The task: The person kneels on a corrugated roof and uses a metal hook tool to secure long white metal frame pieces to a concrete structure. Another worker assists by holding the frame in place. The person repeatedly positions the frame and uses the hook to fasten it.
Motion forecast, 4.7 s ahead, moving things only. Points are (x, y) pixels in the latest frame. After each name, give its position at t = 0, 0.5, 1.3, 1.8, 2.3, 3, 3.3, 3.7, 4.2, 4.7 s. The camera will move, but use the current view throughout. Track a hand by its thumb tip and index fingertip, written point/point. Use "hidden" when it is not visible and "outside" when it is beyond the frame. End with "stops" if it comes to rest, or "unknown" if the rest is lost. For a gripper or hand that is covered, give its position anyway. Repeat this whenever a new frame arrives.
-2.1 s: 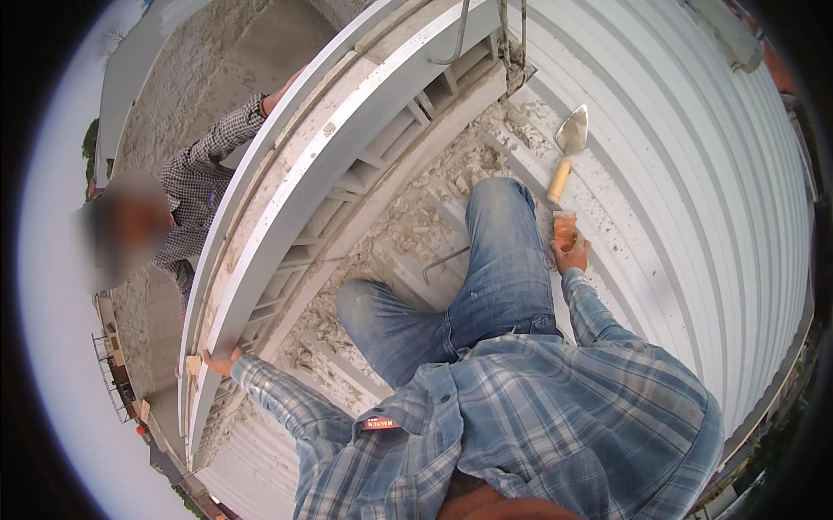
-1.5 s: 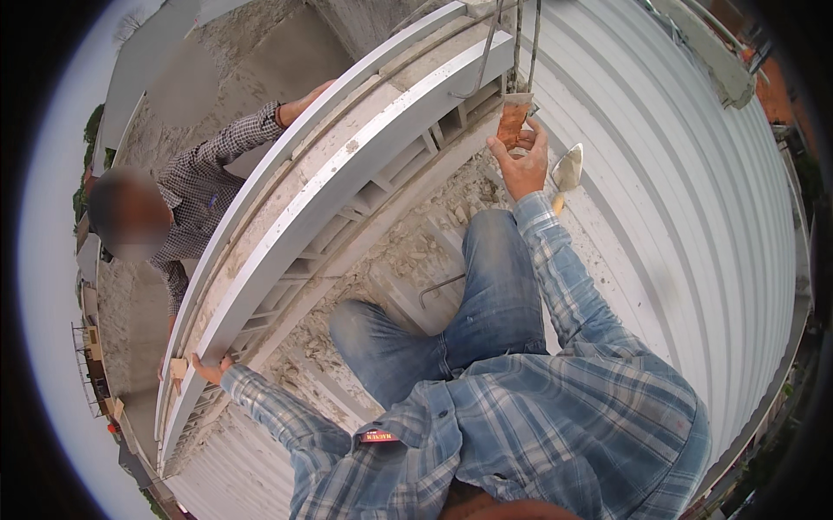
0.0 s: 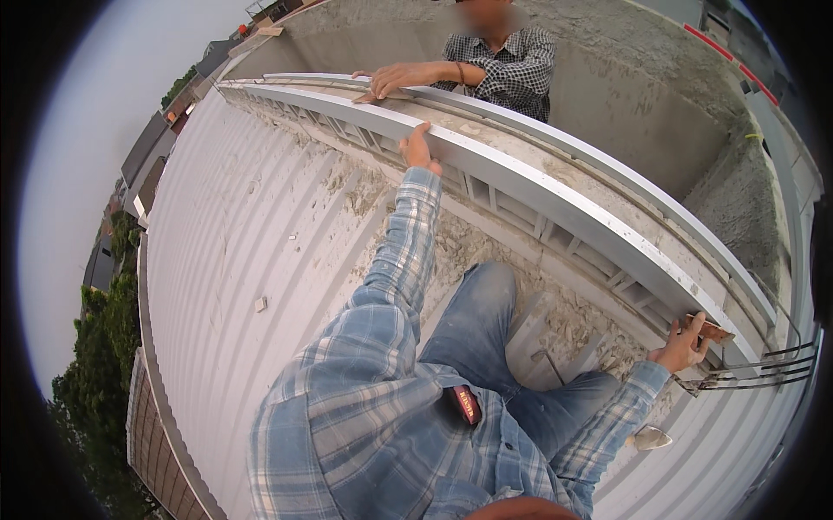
orange tile shard: (711, 330) (712, 330) (704, 321) (699, 324) (711, 328) (709, 331) (701, 356) (707, 332) (709, 328) (711, 324)
bent rebar hook clamp: (768, 363) (768, 363) (768, 363) (768, 363) (768, 363) (768, 363) (768, 363) (768, 363) (758, 377) (754, 376)
long white aluminium bar, mortar-spotted: (534, 186) (538, 185) (623, 235) (625, 238) (631, 242) (644, 251) (660, 265) (660, 265) (651, 260) (654, 258)
left hand: (427, 124)/(416, 128) (414, 122)/(414, 128) (399, 119)/(403, 124) (412, 133)/(412, 139) (702, 325)/(722, 315) (708, 327)/(722, 327) (700, 360)/(709, 348) (693, 330)/(708, 316) (699, 327)/(707, 319) (693, 328)/(710, 335)
right hand: (698, 313)/(705, 333) (700, 312)/(706, 332) (692, 305)/(699, 329) (694, 312)/(691, 331) (695, 307)/(693, 326) (693, 325)/(695, 330) (680, 356)/(686, 366) (698, 369)/(705, 370) (713, 337)/(720, 341) (712, 331)/(717, 344)

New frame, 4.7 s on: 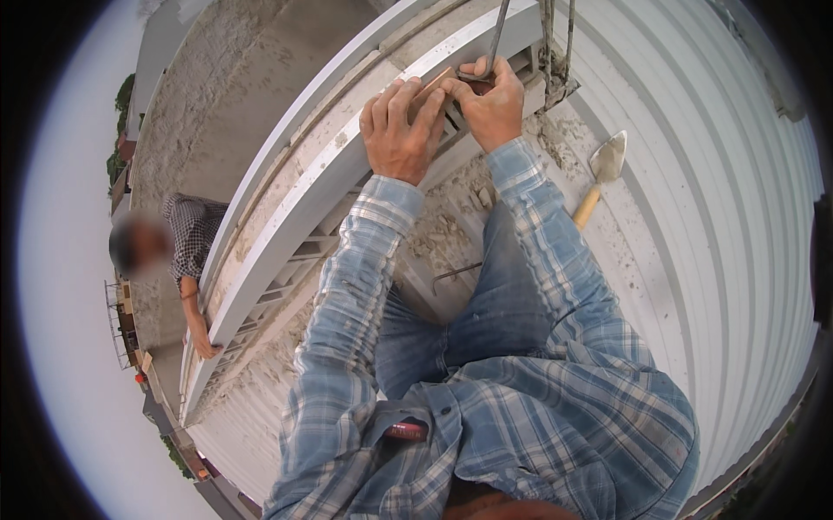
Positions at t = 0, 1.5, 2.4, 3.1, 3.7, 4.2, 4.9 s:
orange tile shard: (432, 87) (436, 88) (441, 85) (449, 80) (439, 85) (441, 94) (441, 94)
bent rebar hook clamp: (498, 29) (497, 14) (509, 16) outside outside outside outside
long white aluminium bar, mortar-spotted: (302, 195) (304, 202) (308, 203) (311, 201) (248, 293) stops
left hand: (436, 112)/(442, 94) (446, 106)/(443, 80) (454, 102)/(452, 78) (459, 98)/(459, 70) (432, 135)/(423, 110) (442, 25)/outside (297, 265)/(278, 248)
right hand: (446, 83)/(471, 74) (461, 90)/(475, 80) (461, 89)/(473, 85) (464, 94)/(476, 86) (481, 65)/(491, 49) (489, 53)/(499, 35) (576, 210)/(585, 199)

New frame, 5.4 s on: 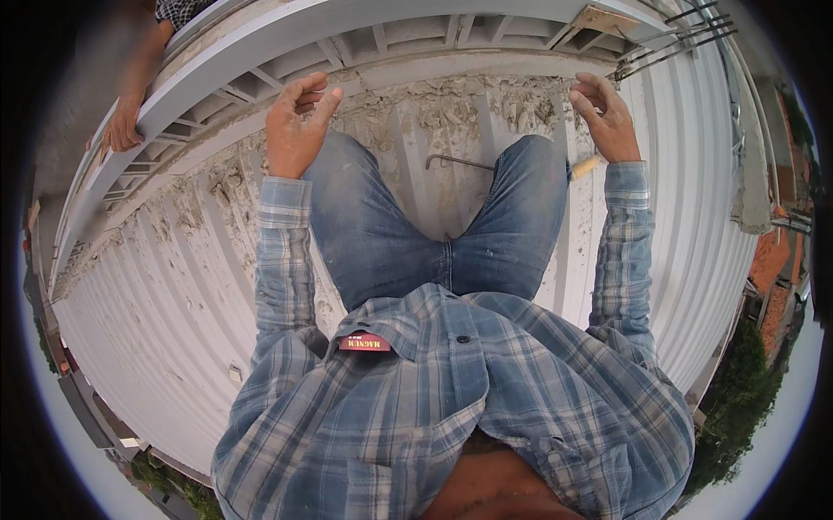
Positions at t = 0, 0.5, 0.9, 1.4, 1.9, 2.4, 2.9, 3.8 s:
bent rebar hook clamp: (459, 161) (459, 161) (459, 161) (459, 161) (498, 172) (360, 248) hidden (38, 307)
left hand: (340, 92)/(323, 77) (385, 210)/(371, 197) (426, 345)/(391, 321) (349, 443)/(348, 442) (355, 458)/(345, 465) (349, 451)/(348, 447) (147, 499)/(157, 476) outside
right hand: (572, 94)/(577, 77) (498, 208)/(495, 192) (517, 344)/(514, 316) (531, 264)/(533, 259) (483, 213)/(482, 216) (395, 313)/(401, 303) outside (43, 318)/(50, 308)

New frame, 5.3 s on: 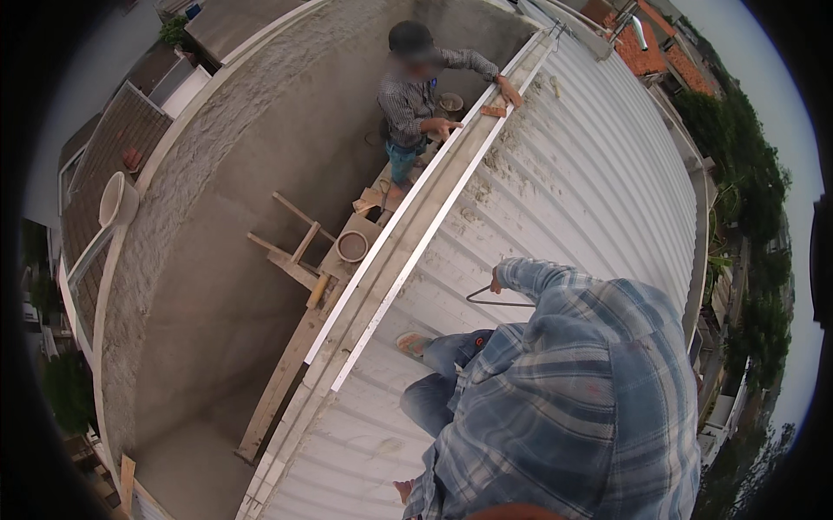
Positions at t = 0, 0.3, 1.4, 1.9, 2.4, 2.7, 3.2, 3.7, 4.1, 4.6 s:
bent rebar hook clamp: (484, 298) (473, 294) (470, 329) (462, 303) stops
orange tile shard: (492, 112) (492, 112) (492, 112) (492, 112) (492, 112) (492, 112) (492, 112) (495, 109) (454, 165) (305, 392)
left hand: (382, 478)/(388, 479) (325, 457)/(345, 457) (296, 362)/(286, 365) (297, 355)/(296, 347) (267, 320)/(253, 312) (333, 273)/(322, 254) (468, 117)/(477, 101) (491, 106)/(497, 94) (491, 109)/(494, 99) (302, 394)/(285, 389)
right hand: (497, 292)/(501, 290) (488, 313)/(492, 311) (481, 340)/(482, 341) (454, 327)/(457, 326) (453, 309)/(462, 308) (474, 264)/(486, 268) (474, 271)/(486, 276) (476, 274)/(487, 280) (476, 274)/(488, 279) (496, 264)/(492, 268)

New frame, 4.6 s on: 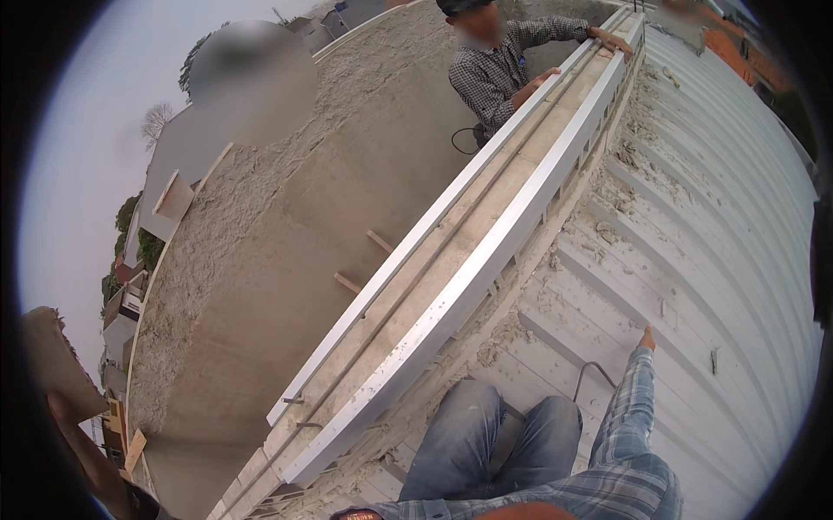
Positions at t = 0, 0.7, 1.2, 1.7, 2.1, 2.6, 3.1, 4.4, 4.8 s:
orange tile shard: (59, 364) (286, 422) hidden hidden hidden hidden hidden (284, 393) (291, 395)
long white aluminium bar, mortar-spotted: (501, 247) (501, 247) (390, 382) (392, 371) (429, 341) (438, 339) (393, 378) (392, 379) (401, 396)
long white aluminium bar: (436, 212) (386, 283) (397, 270) (376, 291) (399, 265) (404, 259) (398, 274) (376, 291) (391, 294)
right hand: (650, 320)/(645, 328) (374, 421)/(402, 408) (337, 440)/(369, 423) (334, 441)/(366, 426) (337, 440)/(371, 424) (338, 439)/(376, 421) (342, 443)/(363, 430) (349, 446)/(372, 421) (367, 448)/(388, 432)

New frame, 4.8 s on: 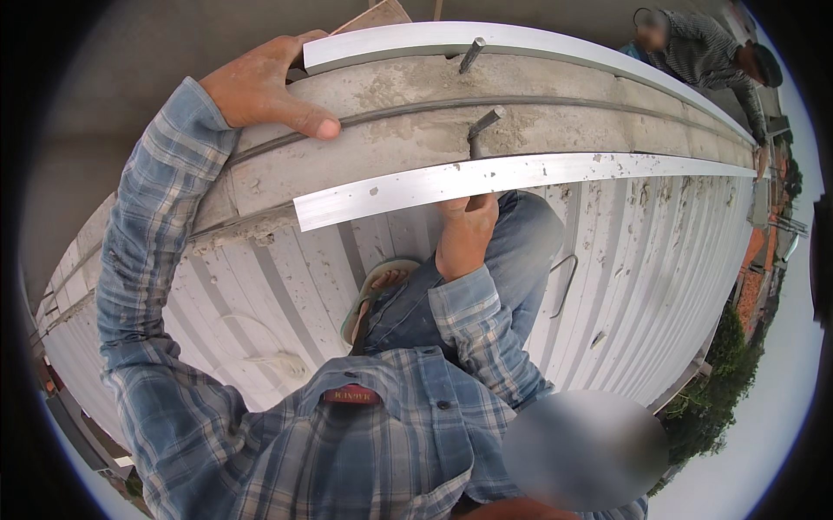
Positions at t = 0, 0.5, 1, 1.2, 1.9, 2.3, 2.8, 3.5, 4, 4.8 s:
orange tile shard: (375, 17) (372, 26) (380, 18) (375, 13) (372, 1) (367, 2) (341, 16) (377, 18) (345, 12) (360, 10)
long white aluminium bar, mortar-spotted: (579, 166) (582, 202) (595, 167) (600, 158) (612, 162) (613, 158) (644, 151) (602, 291) (666, 164) (674, 183)
long white aluminium bar: (573, 49) (552, 43) (608, 54) (614, 57) (623, 60) (616, 56) (622, 49) (585, 55) (628, 51) (623, 53)
left hand: (328, 140)/(326, 47) (328, 97)/(313, 66) (360, 70)/(346, 60) (351, 65)/(342, 52) (353, 57)/(341, 36) (344, 57)/(334, 35) (319, 65)/(313, 50) (367, 80)/(346, 50) (325, 61)/(301, 57) (333, 54)/(333, 39)
right hand: (449, 182)/(461, 171) (436, 226)/(441, 211) (448, 188)/(446, 172) (442, 177)/(435, 166) (455, 166)/(404, 157) (449, 164)/(395, 151) (417, 156)/(367, 145) (333, 312)/(338, 265) (265, 210)/(265, 158) (285, 205)/(281, 165)

